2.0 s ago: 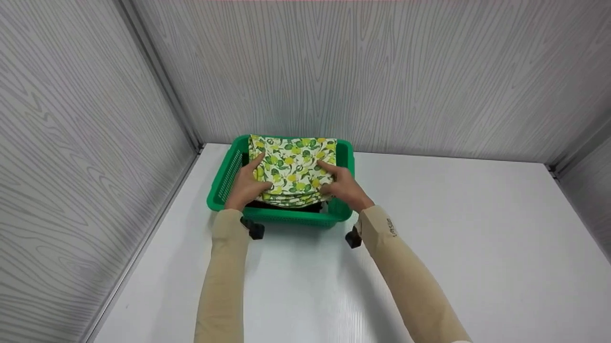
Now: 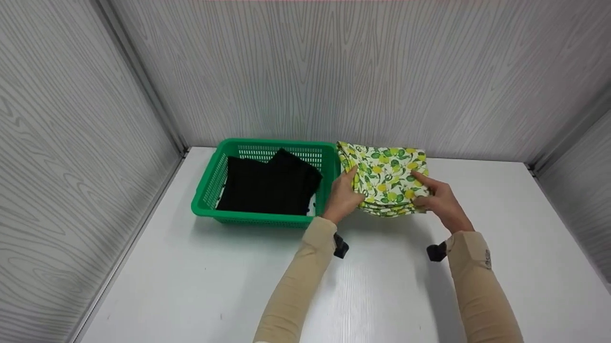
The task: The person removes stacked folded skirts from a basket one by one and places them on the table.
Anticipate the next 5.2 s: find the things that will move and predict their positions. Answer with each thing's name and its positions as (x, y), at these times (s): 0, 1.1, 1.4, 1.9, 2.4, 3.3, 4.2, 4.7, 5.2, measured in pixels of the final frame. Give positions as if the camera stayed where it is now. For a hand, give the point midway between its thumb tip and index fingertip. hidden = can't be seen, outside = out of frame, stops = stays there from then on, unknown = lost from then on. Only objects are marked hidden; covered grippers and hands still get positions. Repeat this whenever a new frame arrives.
green and yellow lemon-print skirt: (384, 179) (386, 193) stops
left hand: (355, 174) (348, 204) (351, 200) (377, 194) (341, 182) (278, 178) (239, 180) (232, 178) (232, 182)
right hand: (409, 182) (410, 195) (408, 199) (405, 184) (371, 179) (316, 176) (296, 190) (298, 186) (294, 190)

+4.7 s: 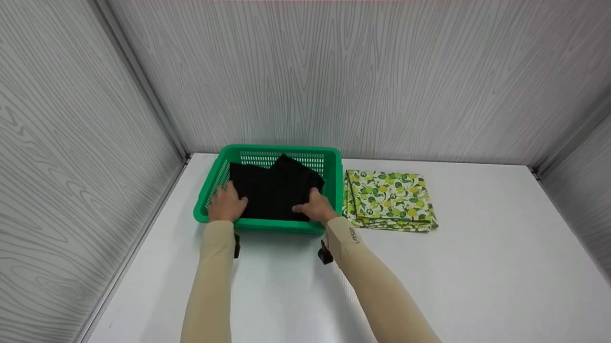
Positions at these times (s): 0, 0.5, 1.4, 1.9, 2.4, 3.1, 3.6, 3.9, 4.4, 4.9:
black folded skirt: (273, 191) (274, 191) (273, 191) (273, 192) (274, 193) (274, 186) (293, 179) (307, 179) (332, 185) (362, 194)
left hand: (235, 184) (234, 188) (236, 187) (239, 188) (245, 186) (246, 178) (261, 172) (274, 171) (298, 178) (324, 187)
right hand: (301, 192) (296, 196) (289, 194) (288, 195) (291, 193) (295, 180) (315, 174) (330, 175) (356, 182) (387, 196)

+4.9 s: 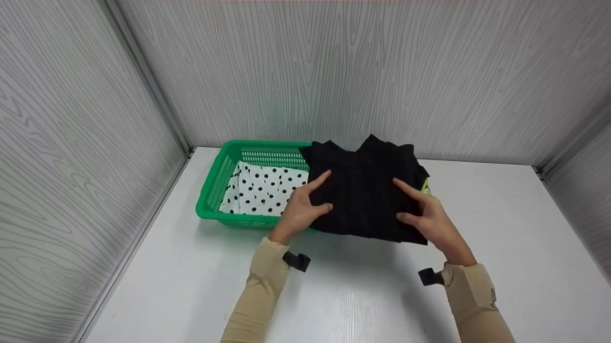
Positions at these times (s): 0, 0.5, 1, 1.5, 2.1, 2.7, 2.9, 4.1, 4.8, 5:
black folded skirt: (365, 191) (392, 216) (404, 249) (397, 265) (397, 257) stops
left hand: (327, 184) (352, 208) (366, 241) (359, 261) (362, 252) (348, 251) (333, 231) (253, 187) (241, 183) (240, 184)
right hand: (390, 193) (417, 218) (426, 249) (420, 269) (419, 261) (433, 244) (411, 222) (299, 179) (288, 187) (288, 189)

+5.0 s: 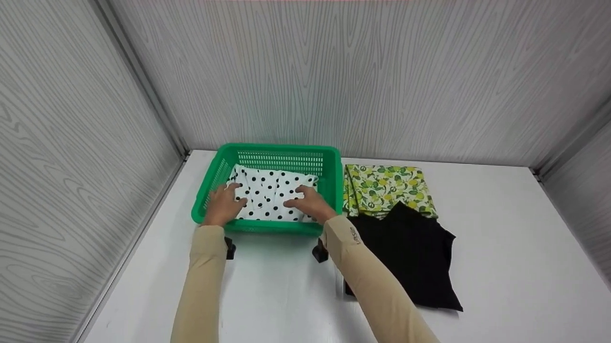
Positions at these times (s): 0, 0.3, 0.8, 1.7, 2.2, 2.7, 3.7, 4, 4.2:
white skirt with black polka dots: (272, 194) (272, 194) (272, 194) (273, 195) (274, 195) (277, 196) (287, 179) (297, 177) (304, 177)
left hand: (237, 188) (236, 187) (238, 186) (240, 192) (241, 194) (244, 189) (247, 172) (255, 170) (261, 169)
right hand: (286, 192) (288, 193) (293, 193) (294, 194) (294, 197) (296, 195) (315, 174) (325, 174) (334, 174)

